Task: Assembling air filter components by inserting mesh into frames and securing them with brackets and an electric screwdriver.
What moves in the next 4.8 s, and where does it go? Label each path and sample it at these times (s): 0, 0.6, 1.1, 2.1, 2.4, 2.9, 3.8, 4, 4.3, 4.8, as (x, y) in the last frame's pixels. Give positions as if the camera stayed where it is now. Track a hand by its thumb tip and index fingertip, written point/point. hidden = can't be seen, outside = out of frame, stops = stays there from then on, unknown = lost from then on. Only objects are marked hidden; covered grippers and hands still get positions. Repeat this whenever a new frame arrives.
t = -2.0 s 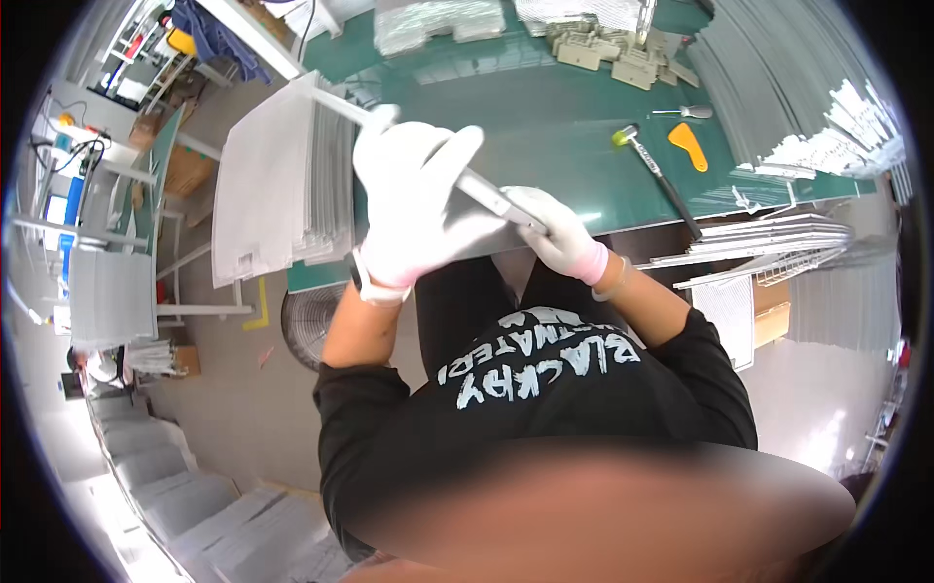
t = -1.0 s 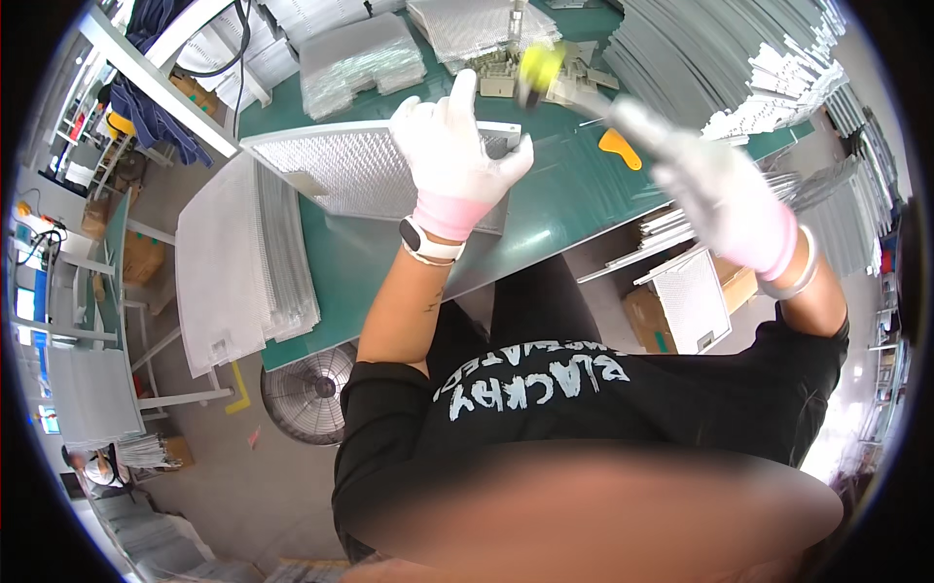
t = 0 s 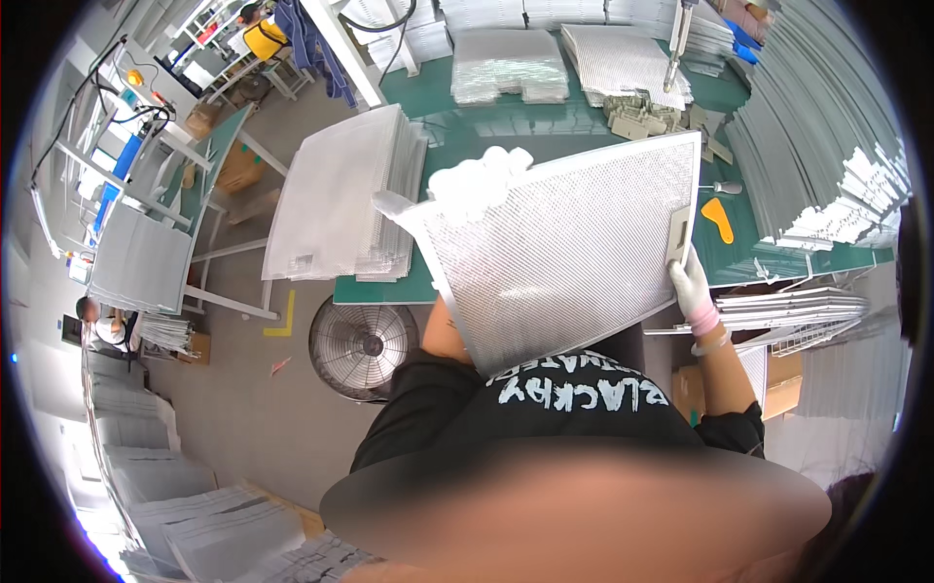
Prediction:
framed mesh filter: (562, 255) (750, 402) (734, 405) (747, 360) stops
notched fine mesh sheet: (333, 197) (333, 197) (332, 180) (503, 205) (501, 219) (580, 183) (521, 201) stops
notched fine mesh sheet: hidden hidden hidden (419, 118) (419, 118) (348, 125) (336, 187) stops
notched coarse mesh sheet: (508, 61) (508, 61) (508, 61) (508, 61) (508, 61) (508, 61) (508, 61) (505, 60) outside (493, 110)
left hand: (487, 355)/(528, 311) (364, 203)/(335, 190) (328, 224)/(296, 217) (509, 303)/(490, 258) (338, 182)/(306, 150) (243, 202)/(236, 184) (375, 259)/(363, 236) (455, 271)/(443, 248) (457, 275)/(444, 242) (423, 206)/(459, 187)
right hand: (670, 265)/(676, 234) (746, 467)/(735, 463) (727, 465)/(711, 469) (582, 278)/(587, 243) (558, 242)/(571, 206) (641, 224)/(637, 192) (541, 86)/(555, 80) (549, 74)/(555, 68) outside (606, 183)/(609, 150)

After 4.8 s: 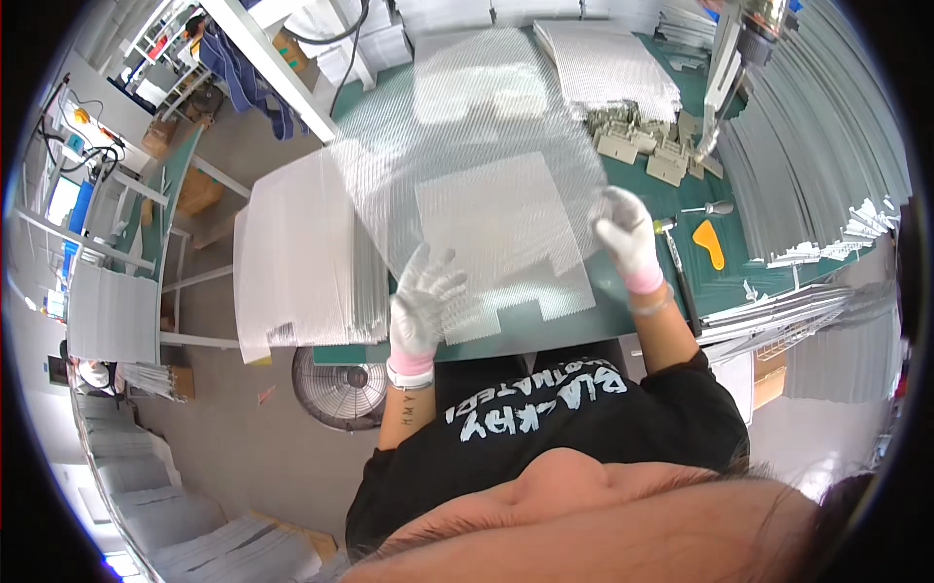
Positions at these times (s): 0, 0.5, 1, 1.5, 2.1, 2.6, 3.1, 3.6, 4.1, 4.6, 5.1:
notched fine mesh sheet: (501, 245) (494, 238) (494, 243) (518, 233) (518, 233) (518, 233) (518, 233) (514, 233) (519, 235) (523, 231) (528, 235)
notched coarse mesh sheet: (467, 168) (491, 239) (497, 244) (547, 227) (547, 227) (547, 227) (552, 235) (528, 233) stops
notched shiny mesh sheet: (610, 66) (610, 66) (610, 66) (610, 66) (669, 37) (641, 133) (627, 137) stops
left hand: (396, 286)/(431, 250) (463, 295)/(420, 268) (462, 297)/(420, 269) (467, 292)/(454, 250) (473, 303)/(459, 268) (502, 301)/(472, 267) (492, 298)/(467, 260) (474, 289)/(445, 252) (472, 288)/(448, 252) (472, 288)/(460, 254) (467, 284)/(456, 247)
right hand: (595, 225)/(598, 185) (565, 280)/(571, 235) (559, 284)/(567, 242) (562, 191)/(566, 170) (640, 37)/(642, 11) (651, 210)/(640, 188) (611, 271)/(621, 234) (588, 281)/(592, 251) (581, 287)/(584, 256) (581, 289)/(585, 261) (592, 265)/(600, 236)

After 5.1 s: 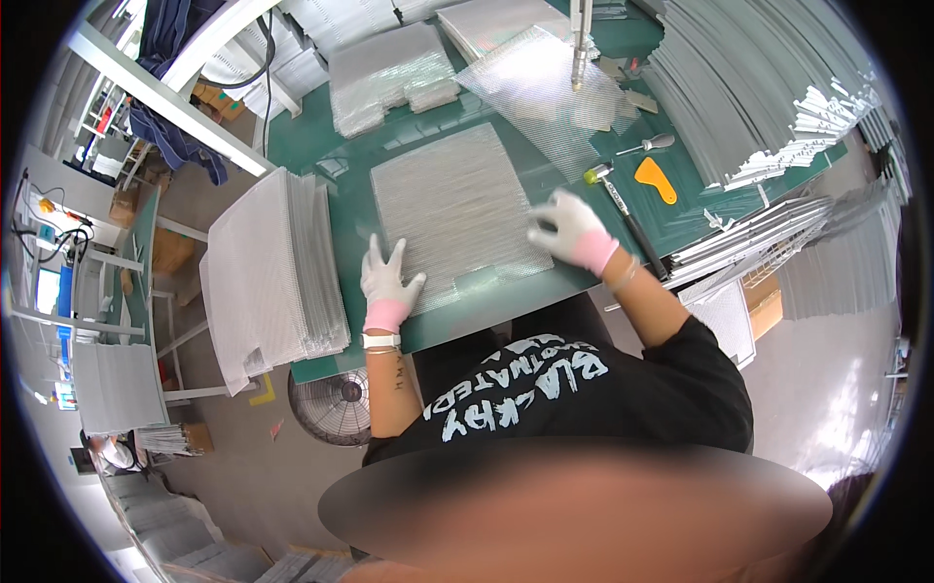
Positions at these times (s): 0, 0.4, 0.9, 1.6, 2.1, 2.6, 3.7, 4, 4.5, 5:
notched shiny mesh sheet: (540, 92) (532, 58) (394, 175) (450, 211) (460, 219) (473, 248) (473, 248) (470, 257) (469, 258) (492, 274)
beige plastic latch bracket: hidden hidden hidden (590, 113) (590, 113) (595, 113) (506, 341) (502, 350) (504, 339) (560, 339)
left hand: (421, 277)/(402, 243) (426, 260)/(398, 227) (412, 254)/(397, 228) (432, 264)/(389, 232) (433, 263)/(396, 228) (472, 331)/(451, 296) (501, 343)/(511, 345) (496, 341)/(504, 346) (512, 397)/(516, 379) (549, 311)/(547, 272)
right hand: (538, 230)/(539, 199) (586, 102)/(579, 82) (544, 235)/(544, 179) (532, 250)/(539, 202) (536, 238)/(536, 216) (600, 131)/(606, 105) (514, 343)/(510, 352) (531, 318)/(528, 328) (518, 335)/(507, 339) (576, 312)/(556, 316)

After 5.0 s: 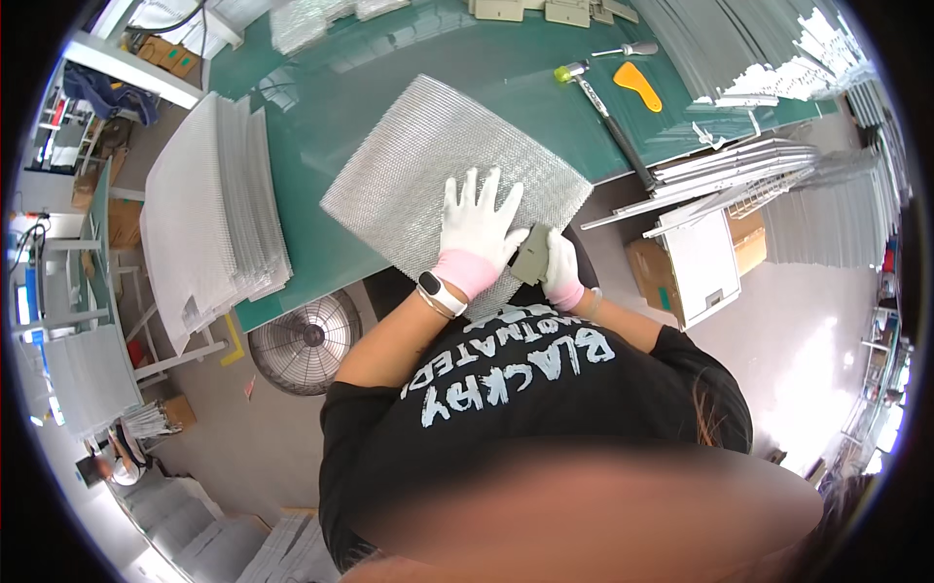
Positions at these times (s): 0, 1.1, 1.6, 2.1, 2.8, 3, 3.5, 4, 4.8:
notched shiny mesh sheet: (450, 187) (451, 180) (429, 139) (429, 139) (429, 139) (429, 139) (404, 111) (395, 101) (400, 116)
beige plastic latch bracket: (533, 255) (516, 250) (461, 195) (461, 195) (461, 195) (461, 195) (404, 176) (405, 157) (427, 169)
aluminium frame strip: (679, 197) (679, 197) (663, 202) (524, 257) (526, 360) (524, 335) (570, 277) (568, 271) (579, 253)
left hand: (518, 226)/(513, 181) (504, 219)/(503, 179) (519, 288)/(532, 276) (267, 305)/(326, 279) (344, 281)/(369, 274) (418, 271)/(385, 247) (466, 143)/(473, 138) (468, 119)/(469, 110) (440, 196)/(457, 171)
right hand: (548, 227)/(525, 233) (508, 226)/(496, 232) (564, 237)/(562, 232) (635, 209)/(620, 215) (577, 16)/(557, 24) (524, 90)/(516, 96) (536, 193)/(529, 154) (534, 181)/(517, 151) (482, 123)/(486, 122)

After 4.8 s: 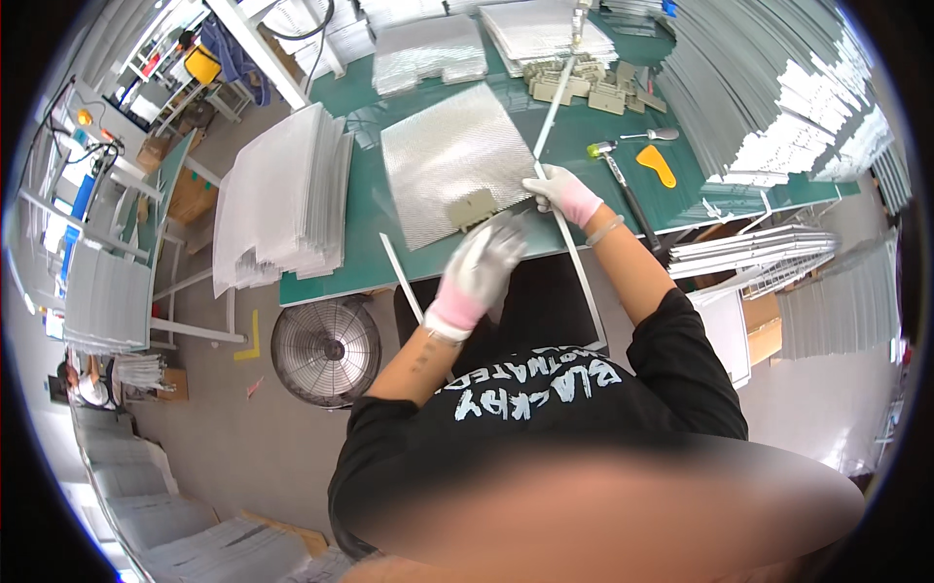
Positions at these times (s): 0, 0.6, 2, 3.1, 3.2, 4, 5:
notched shiny mesh sheet: (458, 163) (458, 141) (405, 4) (455, 141) (456, 145) (330, 207) (343, 243)
beige plastic latch bracket: (471, 208) (481, 199) (443, 103) (468, 204) (469, 208) hidden (451, 245)
aluminium frame strip: (587, 299) (504, 365) (472, 209) (464, 200) (468, 204) (432, 163) (461, 186)
left hand: (477, 227)/(494, 212) (406, 230)/(377, 199) (349, 139)/(339, 124) (384, 195)/(373, 176) (386, 196)/(375, 177) (361, 172)/(384, 155) (340, 170)/(372, 161)
right hand: (521, 182)/(525, 183) (553, 182)/(546, 172) (546, 84)/(549, 76) (545, 143)/(543, 127) (545, 149)/(543, 134) (444, 245)/(400, 219) (482, 278)/(463, 259)

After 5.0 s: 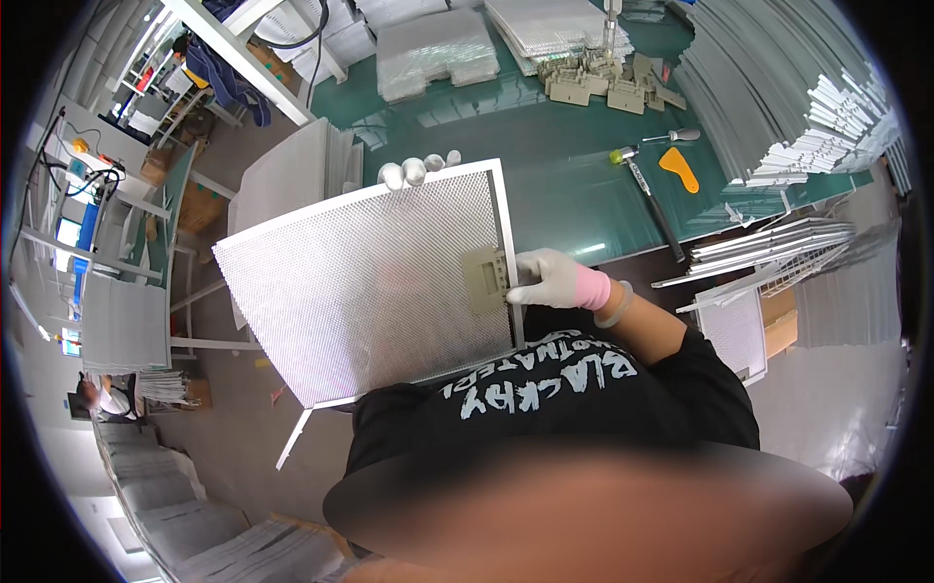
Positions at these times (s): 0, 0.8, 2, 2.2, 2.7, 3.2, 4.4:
notched shiny mesh sheet: (372, 280) (367, 255) (470, 169) (486, 171) (524, 315) (487, 203) (488, 173)
beige plastic latch bracket: (485, 278) (472, 247) (495, 218) (500, 223) (508, 231) hidden hidden
aluminium frame strip: (508, 255) (490, 219) (499, 224) (585, 174) (504, 221) (493, 206) (524, 197)
left hand: (362, 203)/(397, 196) (456, 378)/(480, 375) (359, 190)/(344, 174) (374, 205)/(357, 192) (491, 280)/(501, 242) (352, 255)/(401, 227) (377, 205)/(374, 209)
right hand: (513, 300)/(492, 279) (493, 334)/(463, 313) (587, 100)/(585, 90) (605, 106)/(598, 96) (640, 316)/(640, 303) (600, 130)/(599, 135) (604, 103)/(605, 113)

